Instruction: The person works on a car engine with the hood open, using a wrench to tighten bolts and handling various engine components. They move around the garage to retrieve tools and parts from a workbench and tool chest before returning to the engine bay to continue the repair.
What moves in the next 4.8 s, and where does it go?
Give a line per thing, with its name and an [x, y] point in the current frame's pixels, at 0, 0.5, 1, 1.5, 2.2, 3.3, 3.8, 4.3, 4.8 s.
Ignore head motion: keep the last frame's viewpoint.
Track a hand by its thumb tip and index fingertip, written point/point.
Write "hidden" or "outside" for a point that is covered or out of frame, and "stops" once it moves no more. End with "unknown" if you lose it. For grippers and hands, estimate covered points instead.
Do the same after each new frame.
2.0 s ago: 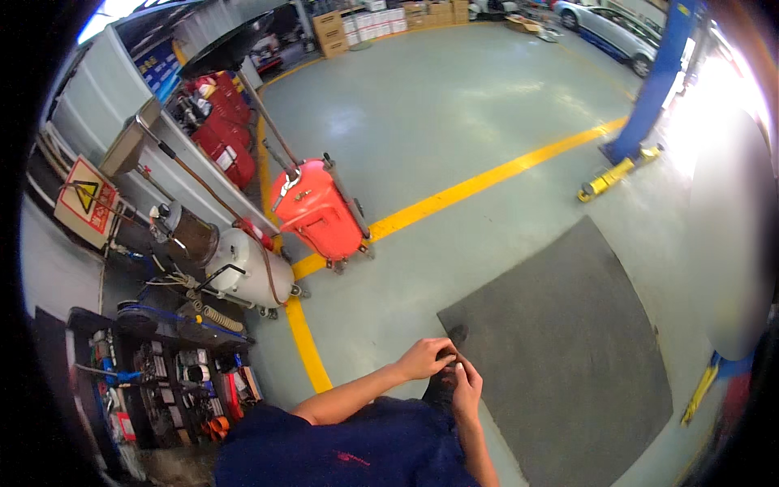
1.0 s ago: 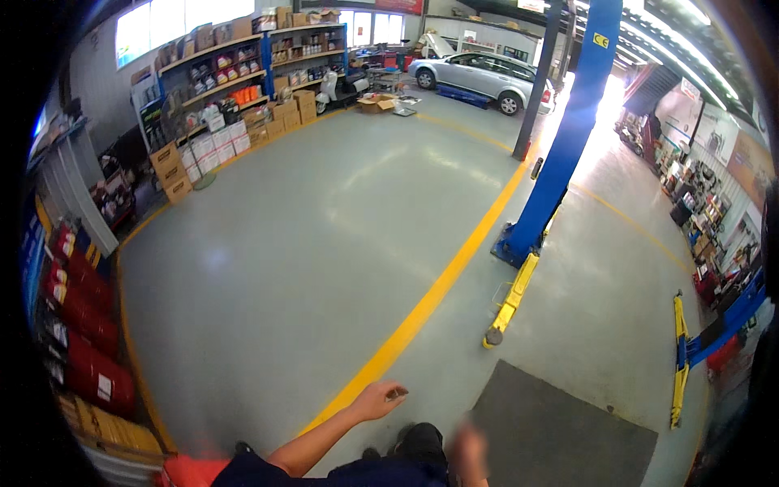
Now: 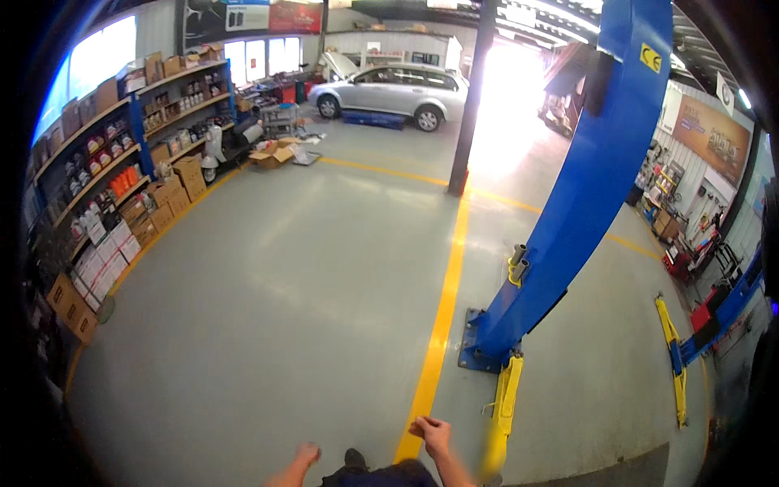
small metal socket: [353, 426] [339, 324] [364, 239] [380, 187] hidden hidden [341, 118] [332, 114] [325, 111]
small dark bolt: [420, 422] [418, 325] [417, 224] [415, 212] [398, 167] [371, 127] [362, 117] [354, 110] hidden
left hand: [319, 452]/[317, 453] [350, 322]/[346, 323] [324, 316]/[323, 318] [381, 187]/[380, 191] [338, 204]/[337, 206] [330, 155]/[329, 155] [342, 118]/[342, 120] [326, 132]/[325, 133] [326, 110]/[326, 112]
right hand: [419, 419]/[418, 419] [424, 319]/[422, 320] [419, 221]/[418, 223] [417, 209]/[417, 211] [396, 166]/[396, 167] [371, 126]/[371, 127] [363, 138]/[363, 139] [355, 110]/[355, 110] [351, 118]/[351, 118]

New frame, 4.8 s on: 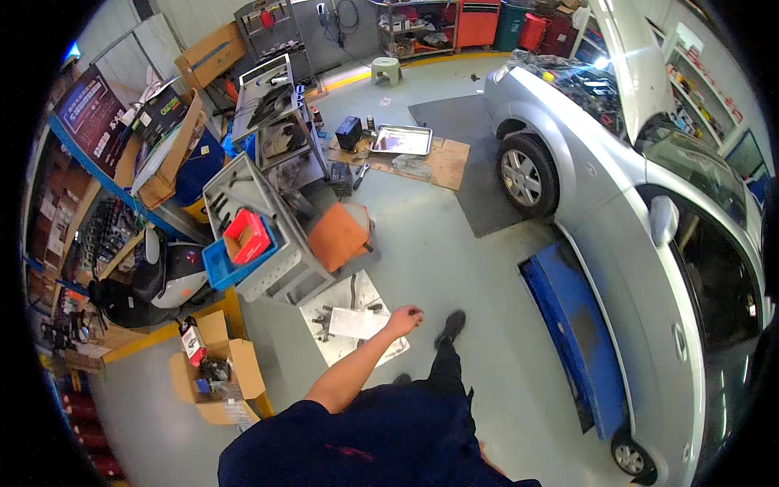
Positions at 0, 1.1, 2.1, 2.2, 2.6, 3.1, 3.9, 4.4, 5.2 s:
ratchet wrench with black grip: [360, 177] [360, 177] [387, 118] [395, 99] [425, 40] [446, 8] [461, 1] [459, 1] outside
left hand: [422, 314]/[420, 317] [373, 184]/[371, 189] [390, 119]/[386, 129] [396, 100]/[393, 109] [426, 40]/[428, 44] [446, 10]/[445, 13] [423, 0]/[421, 0] [418, 5]/[417, 5] outside
right hand: [467, 429]/[466, 432] [454, 150]/[455, 150] [416, 100]/[418, 104] [419, 86]/[420, 91] [428, 41]/[426, 44] [448, 9]/[448, 11] [466, 2]/[463, 4] [469, 4]/[465, 6] outside

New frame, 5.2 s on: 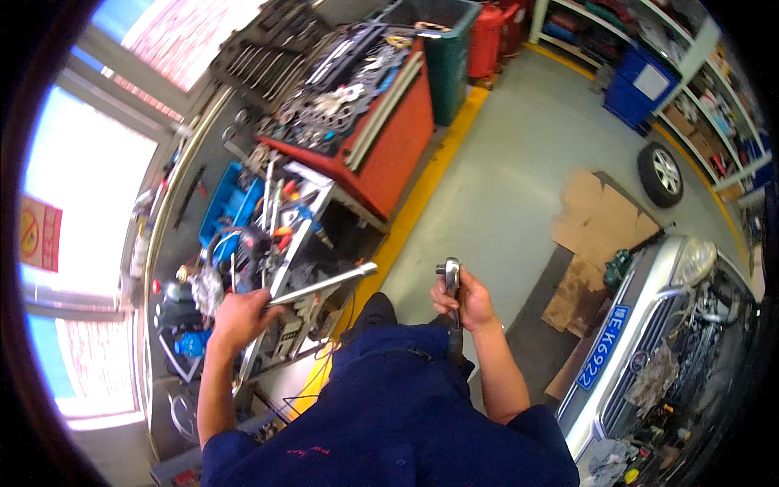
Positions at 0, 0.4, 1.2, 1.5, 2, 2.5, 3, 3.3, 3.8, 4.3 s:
ratchet wrench with black grip: [454, 310] [580, 265] [691, 181] [717, 157] [725, 158] [724, 186] [695, 207] [670, 219] [666, 237] hidden
long steel extension bar: [319, 286] [551, 203] [685, 138] [707, 128] [727, 159] [733, 201] [700, 230] [680, 243] [682, 255] [681, 279]
small metal socket: hidden hidden hidden hidden hidden [730, 212] [695, 246] [675, 259] hidden hidden
left hand: [279, 310]/[262, 306] [494, 193]/[482, 178] [661, 126]/[659, 116] [682, 119]/[680, 110] [713, 161]/[716, 164] [727, 195]/[724, 199] [698, 219]/[696, 216] [680, 230]/[677, 234] [686, 250]/[684, 253] [689, 269]/[685, 274]
right hand: [465, 266]/[446, 285] [593, 248]/[575, 258] [699, 184]/[684, 173] [723, 155]/[709, 150] [726, 156]/[724, 155] [727, 184]/[724, 187] [695, 204]/[691, 203] [672, 217]/[670, 219] [668, 237]/[665, 239] [660, 264]/[660, 267]

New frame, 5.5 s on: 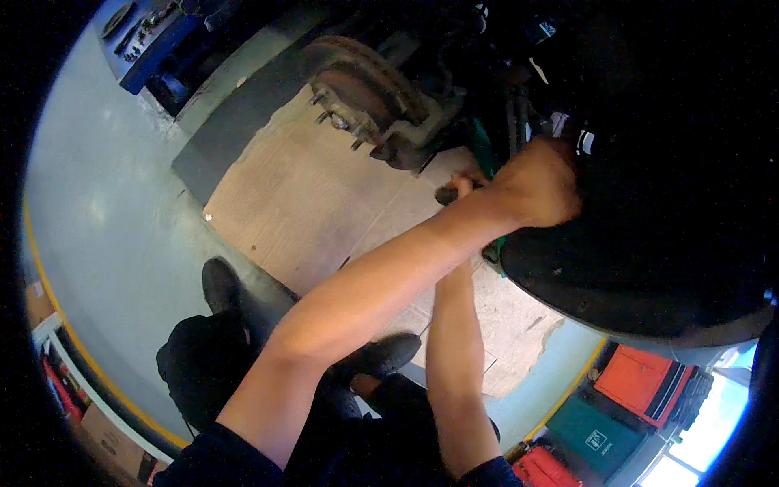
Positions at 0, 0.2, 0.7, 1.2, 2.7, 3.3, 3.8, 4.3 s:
ratchet wrench with black grip: [469, 190] [459, 183] [445, 226] [434, 258] hidden hidden hidden hidden
long steel extension bar: [567, 144] [577, 147] [540, 147] [484, 179] hidden hidden hidden hidden
left hand: [567, 191]/[566, 147] [574, 200]/[561, 188] [556, 167]/[546, 116] [476, 230]/[480, 187] unknown
right hand: [440, 185]/[453, 170] [425, 177]/[440, 162] [459, 188]/[481, 186] [427, 248]/[432, 250] unknown

